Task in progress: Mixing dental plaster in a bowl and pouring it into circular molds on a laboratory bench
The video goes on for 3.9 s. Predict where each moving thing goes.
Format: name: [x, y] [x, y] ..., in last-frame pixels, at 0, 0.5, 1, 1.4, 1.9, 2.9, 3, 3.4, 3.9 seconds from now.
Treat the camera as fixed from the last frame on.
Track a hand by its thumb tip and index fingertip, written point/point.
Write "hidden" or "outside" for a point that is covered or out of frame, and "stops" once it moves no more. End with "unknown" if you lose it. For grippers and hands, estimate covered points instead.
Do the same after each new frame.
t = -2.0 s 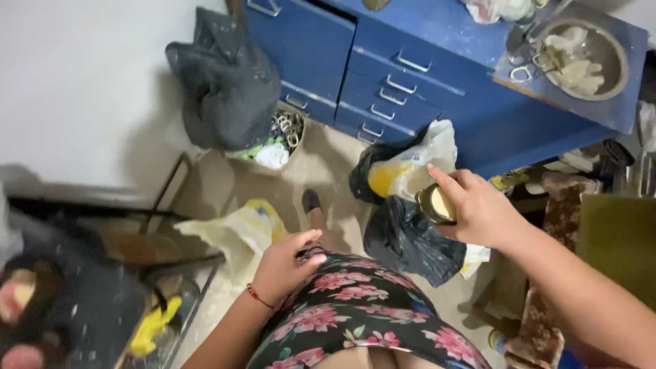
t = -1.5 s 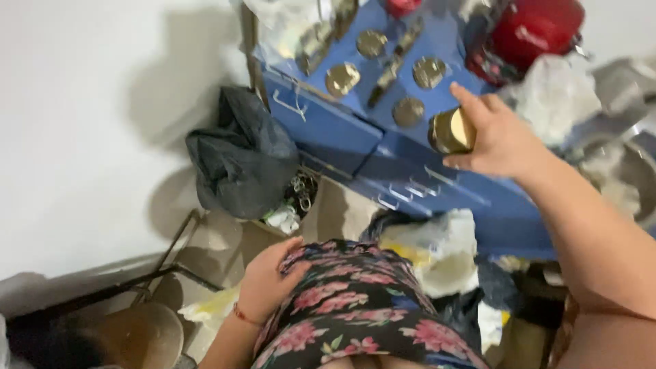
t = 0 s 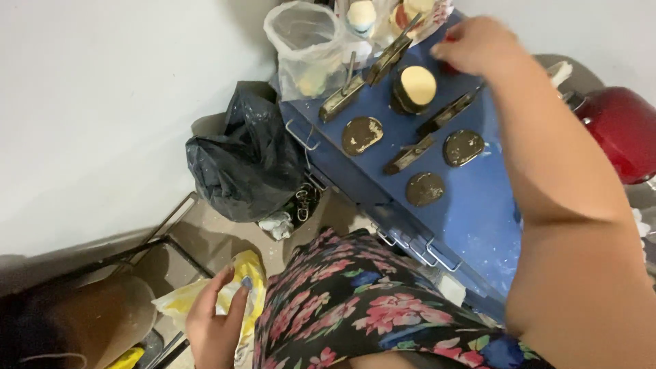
left hand: [241, 290]/[228, 270] outside/[233, 349] outside outside outside outside outside outside outside
right hand: [432, 49]/[449, 37] [373, 170]/[406, 186] outside outside outside outside outside outside outside

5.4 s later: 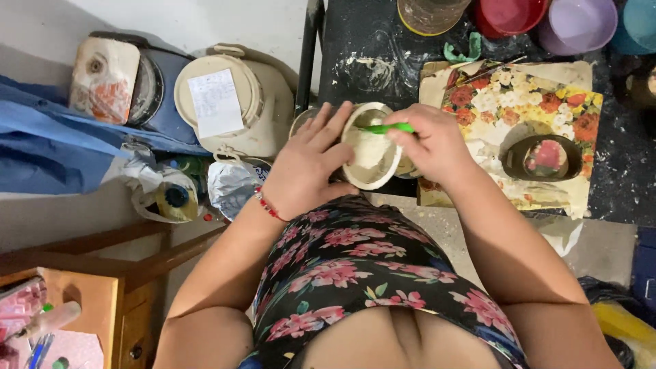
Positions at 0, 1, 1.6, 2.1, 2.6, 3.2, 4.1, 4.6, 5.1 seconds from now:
green-handled spatula: [381, 129] [460, 132] [412, 138] [400, 136] [426, 129] [443, 153] [398, 141] [465, 131] [441, 149]
left hand: [352, 193]/[347, 159] [359, 178]/[339, 157] [364, 180]/[346, 159] [368, 188]/[356, 164] [368, 185]/[355, 160] [359, 177]/[342, 155] [366, 190]/[354, 165] [361, 179]/[341, 161] [358, 177]/[335, 159]
right hand: [386, 129]/[384, 127] [509, 121]/[498, 121] [428, 157]/[424, 140] [416, 122]/[408, 127] [460, 115]/[452, 119] [454, 175]/[452, 164] [419, 126]/[414, 128] [505, 117]/[495, 121] [456, 156]/[453, 149]

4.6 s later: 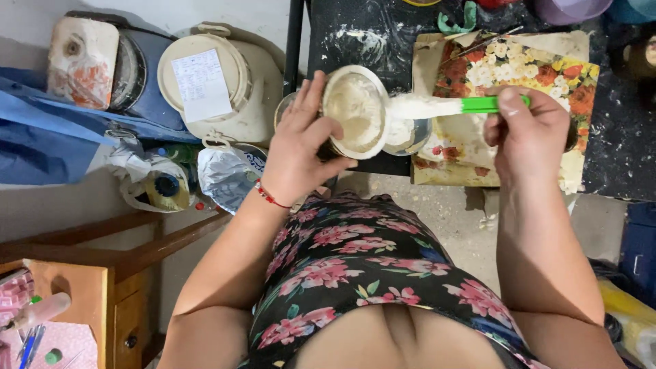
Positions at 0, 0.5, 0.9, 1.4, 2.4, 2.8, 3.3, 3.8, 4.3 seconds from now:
green-handled spatula: [461, 105] [436, 125] [451, 119] [376, 125] [436, 115] [432, 130] [429, 137] [416, 154] [416, 154]
plaster powder jar: [342, 115] [339, 114] [339, 116] [347, 122] [336, 109] [335, 113] [334, 83] outside outside
left hand: [354, 158]/[334, 139] [351, 156]/[326, 137] [349, 159]/[327, 140] [361, 171]/[348, 146] [345, 152]/[319, 133] [342, 156]/[315, 138] [337, 130]/[310, 106] outside [352, 75]/[338, 35]
right hand: [503, 89]/[493, 93] [452, 132]/[449, 125] [476, 114]/[472, 108] [382, 115]/[378, 115] [458, 112]/[454, 110] [444, 135]/[439, 129] [445, 132]/[443, 127] [502, 119]/[499, 124] [496, 37]/outside

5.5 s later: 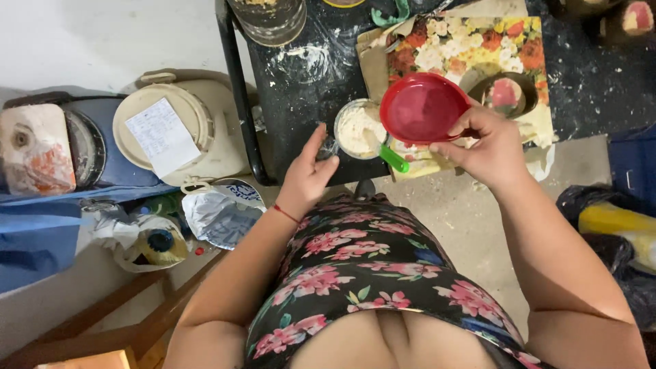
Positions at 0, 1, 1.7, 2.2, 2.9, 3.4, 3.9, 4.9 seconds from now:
green-handled spatula: [388, 155] [388, 155] [388, 155] [388, 155] [400, 130] [393, 147] [394, 122] [386, 136]
red plastic water bowl: [424, 109] [423, 110] outside outside hidden hidden hidden hidden
left hand: [335, 161]/[320, 129] [341, 186]/[333, 145] [321, 186]/[320, 164] [314, 184]/[312, 165] [370, 169]/[357, 96] [376, 168]/[358, 96] [374, 161]/[360, 98] [373, 159]/[356, 91]
right hand: [437, 145]/[454, 134] [431, 146]/[445, 137] [436, 8]/[453, 1] [438, 20]/outside [387, 135]/[384, 123] [375, 150]/[370, 142] [372, 132]/[372, 127] [371, 144]/[363, 141]

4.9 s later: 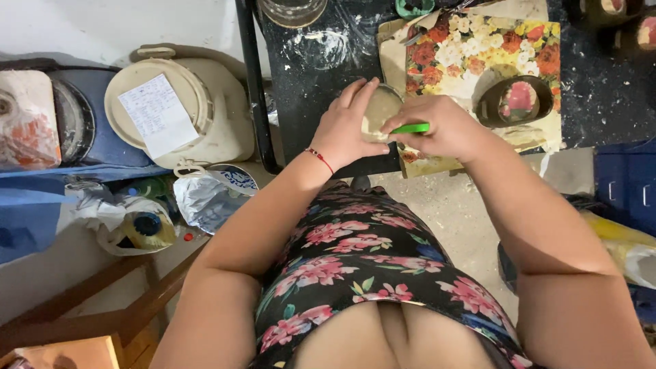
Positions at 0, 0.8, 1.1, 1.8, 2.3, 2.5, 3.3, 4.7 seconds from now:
green-handled spatula: [405, 129] [403, 116] [411, 109] [414, 112] [409, 104] [416, 121] [397, 120] [423, 105]
left hand: [386, 152]/[376, 81] [382, 146]/[379, 86] [380, 147]/[380, 85] [377, 148]/[383, 81] [381, 148]/[378, 83] [382, 151]/[381, 83] [379, 153]/[382, 83] [366, 157]/[372, 72]
right hand: [391, 137]/[383, 132] [385, 126]/[382, 122] [391, 115]/[388, 113] [396, 123]/[390, 113] [388, 112]/[388, 107] [395, 127]/[394, 123] [381, 128]/[379, 123] [404, 110]/[416, 95]

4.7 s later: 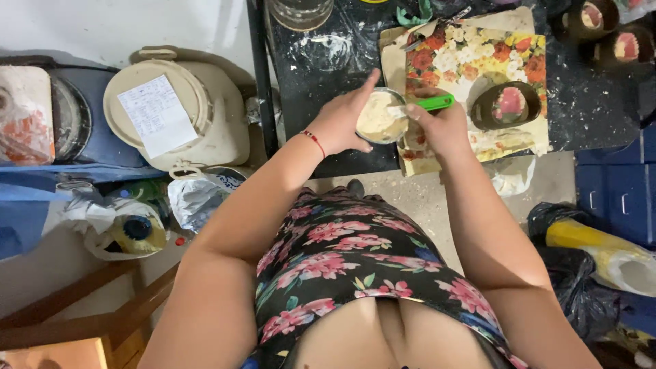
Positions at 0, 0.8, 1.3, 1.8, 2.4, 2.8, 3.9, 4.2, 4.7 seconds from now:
green-handled spatula: [423, 106] [407, 94] [392, 84] [390, 92] [401, 104] [422, 99] [444, 112] [455, 118] [449, 124]
small mixing bowl: [381, 116] [399, 125] [386, 110] [370, 114] [374, 110] [403, 114] [425, 114] [427, 116] [430, 119]
left hand: [369, 154]/[377, 73] [362, 102]/[394, 88] [357, 98]/[374, 77] [342, 102]/[355, 86] [344, 98]/[358, 77] [373, 103]/[387, 83] [400, 101]/[420, 88] [402, 98]/[412, 90] [408, 101]/[419, 93]
right hand: [406, 110]/[416, 97] [433, 96]/[397, 98] [420, 60]/[400, 62] [402, 97]/[429, 89] [412, 108]/[432, 103] [435, 99]/[453, 97] [473, 115]/[477, 118] [480, 115]/[494, 117] [463, 119]/[483, 124]

